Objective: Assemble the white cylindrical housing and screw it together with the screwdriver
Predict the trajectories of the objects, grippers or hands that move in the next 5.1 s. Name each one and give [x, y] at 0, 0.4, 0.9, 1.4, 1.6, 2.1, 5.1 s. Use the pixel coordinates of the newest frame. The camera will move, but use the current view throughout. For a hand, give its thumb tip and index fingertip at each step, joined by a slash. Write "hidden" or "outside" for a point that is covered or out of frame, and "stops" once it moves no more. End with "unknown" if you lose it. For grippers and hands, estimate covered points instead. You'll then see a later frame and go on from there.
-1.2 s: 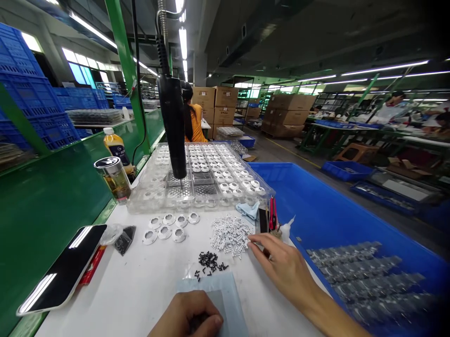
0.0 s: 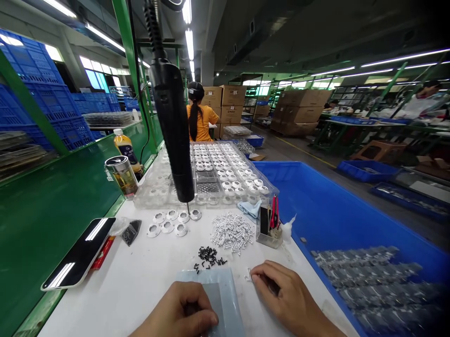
left hand: [219, 313]/[207, 324] [209, 302]/[216, 295] [215, 297]/[222, 254] [208, 299]/[220, 255] [212, 304]/[225, 258] [220, 304]/[229, 258] [183, 201]/[181, 212]

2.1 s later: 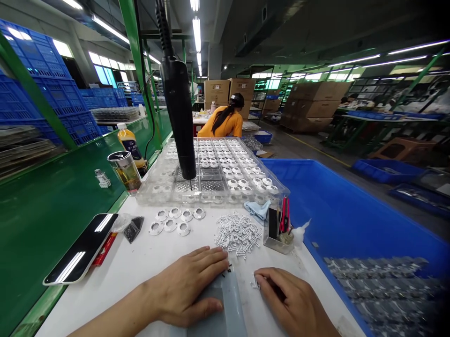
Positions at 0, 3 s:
left hand: [223, 315]/[234, 264] [185, 202]/[183, 213]

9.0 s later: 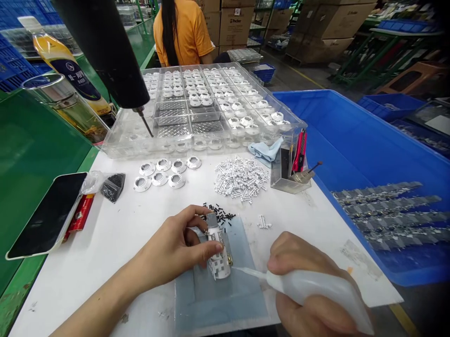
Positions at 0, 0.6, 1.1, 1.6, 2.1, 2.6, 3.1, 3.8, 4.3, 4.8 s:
white glue bottle: [316, 292] [289, 284] [288, 283] [297, 283] [285, 278] [329, 280] [332, 174] [314, 165] stops
thin metal pick tool: [311, 169] [311, 169] [311, 169] [311, 169] [311, 169] [311, 169] hidden hidden [294, 205] [292, 206]
left hand: [225, 242]/[214, 216] [221, 236]/[210, 212] stops
right hand: [305, 298]/[268, 268] [271, 282]/[257, 269] [267, 282]/[254, 267] [278, 283]/[259, 267] [265, 274]/[255, 266] [322, 280]/[284, 251] [333, 169]/[332, 164] [337, 157]/[334, 159] [302, 202]/[299, 199] [300, 202]/[297, 200]

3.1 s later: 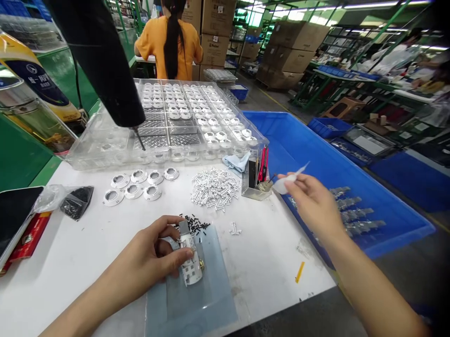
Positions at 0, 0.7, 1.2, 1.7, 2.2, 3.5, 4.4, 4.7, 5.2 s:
white glue bottle: [285, 183] [273, 176] stops
thin metal pick tool: hidden hidden [254, 212] [253, 213] [309, 176] [254, 222] [307, 181] [276, 179] [269, 179]
right hand: [286, 180]/[285, 175] [285, 171]/[284, 172] [262, 208]/[259, 206] [261, 208]/[258, 207] [315, 176]/[312, 175] [262, 216]/[260, 214] [308, 184]/[307, 178] [285, 178]/[286, 171] [232, 225]/[236, 224]

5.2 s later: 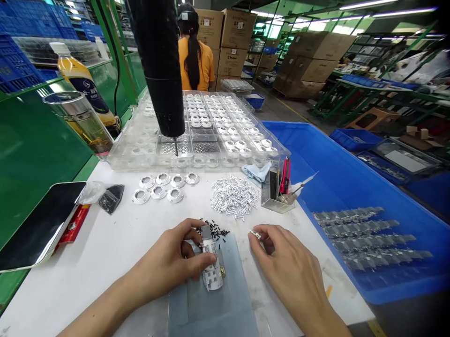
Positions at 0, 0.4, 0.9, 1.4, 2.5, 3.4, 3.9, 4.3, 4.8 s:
white cylindrical housing: [211, 262] [210, 262] [210, 263] [210, 265] [221, 252] [208, 250] [201, 256] [200, 242] [202, 250]
white ring cap: [175, 195] [175, 195] [175, 195] [175, 195] [175, 195] [175, 195] [177, 196] [268, 232] [264, 252]
small bunch of white pins: [256, 235] [244, 245] [236, 268] [223, 280] hidden hidden hidden hidden hidden
left hand: [217, 252]/[208, 228] [219, 255]/[209, 230] [218, 258]/[209, 230] [219, 258]/[209, 228] [217, 269]/[216, 225] [205, 285]/[215, 265] [216, 282]/[218, 259] [217, 265]/[217, 237] [219, 263]/[221, 240]
right hand: [253, 235]/[256, 235] [257, 248]/[253, 237] [246, 268]/[244, 265] [235, 284]/[225, 282] [235, 259]/[241, 227] [225, 209]/[219, 207] [182, 202]/[181, 202] [261, 241]/[260, 223] [271, 272]/[261, 249]

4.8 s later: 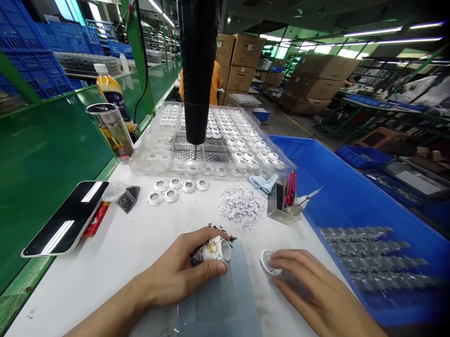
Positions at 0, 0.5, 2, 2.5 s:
white cylindrical housing: [214, 251] [215, 258] [221, 265] [217, 257]
white ring cap: [270, 261] [248, 264] [235, 267] [228, 256]
left hand: [230, 263]/[231, 244] [233, 280]/[235, 248] [233, 289]/[236, 253] [233, 278]/[235, 248]
right hand: [277, 281]/[267, 258] [253, 278]/[247, 241] [236, 280]/[234, 245] [232, 266]/[226, 238]

